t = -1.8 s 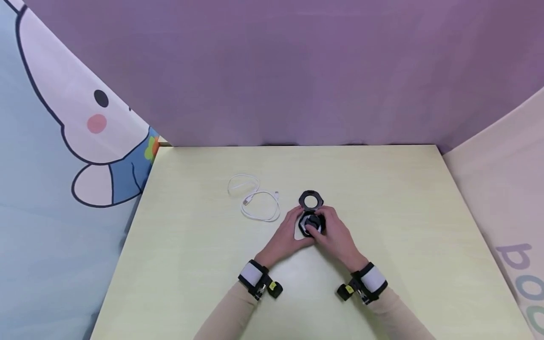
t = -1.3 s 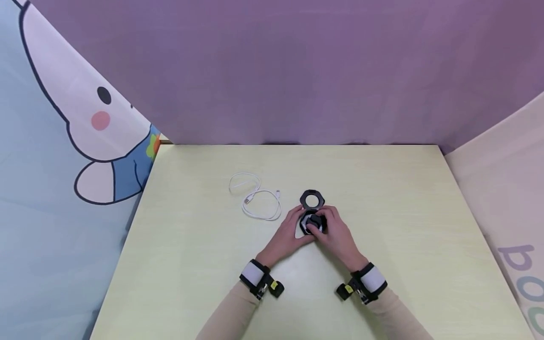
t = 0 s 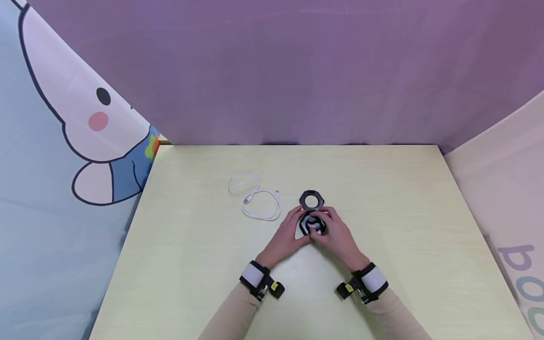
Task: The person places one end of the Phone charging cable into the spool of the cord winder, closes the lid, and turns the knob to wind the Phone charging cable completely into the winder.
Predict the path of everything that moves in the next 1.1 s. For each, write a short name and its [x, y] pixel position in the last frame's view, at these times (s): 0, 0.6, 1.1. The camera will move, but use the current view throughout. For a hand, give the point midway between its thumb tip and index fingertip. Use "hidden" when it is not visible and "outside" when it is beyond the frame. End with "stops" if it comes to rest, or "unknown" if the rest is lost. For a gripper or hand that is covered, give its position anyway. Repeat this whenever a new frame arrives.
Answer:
left hand: [308, 224] [307, 224] [270, 197]

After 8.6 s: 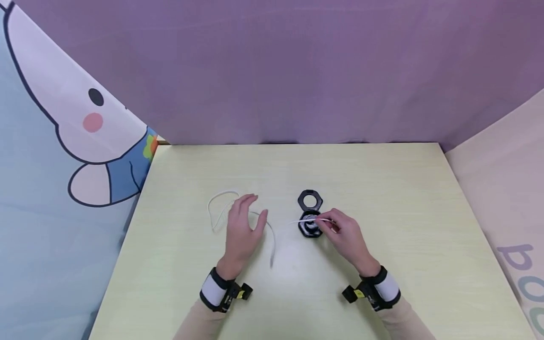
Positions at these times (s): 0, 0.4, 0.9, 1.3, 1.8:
left hand: [260, 205] [293, 216] [300, 219] stops
right hand: [315, 223] [309, 224] [303, 225] [305, 221] [314, 216]

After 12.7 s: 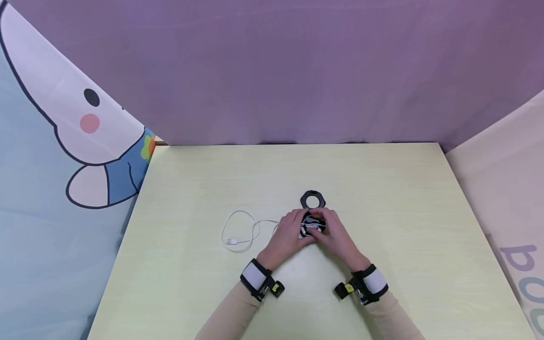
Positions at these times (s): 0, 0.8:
right hand: [308, 221] [314, 203]

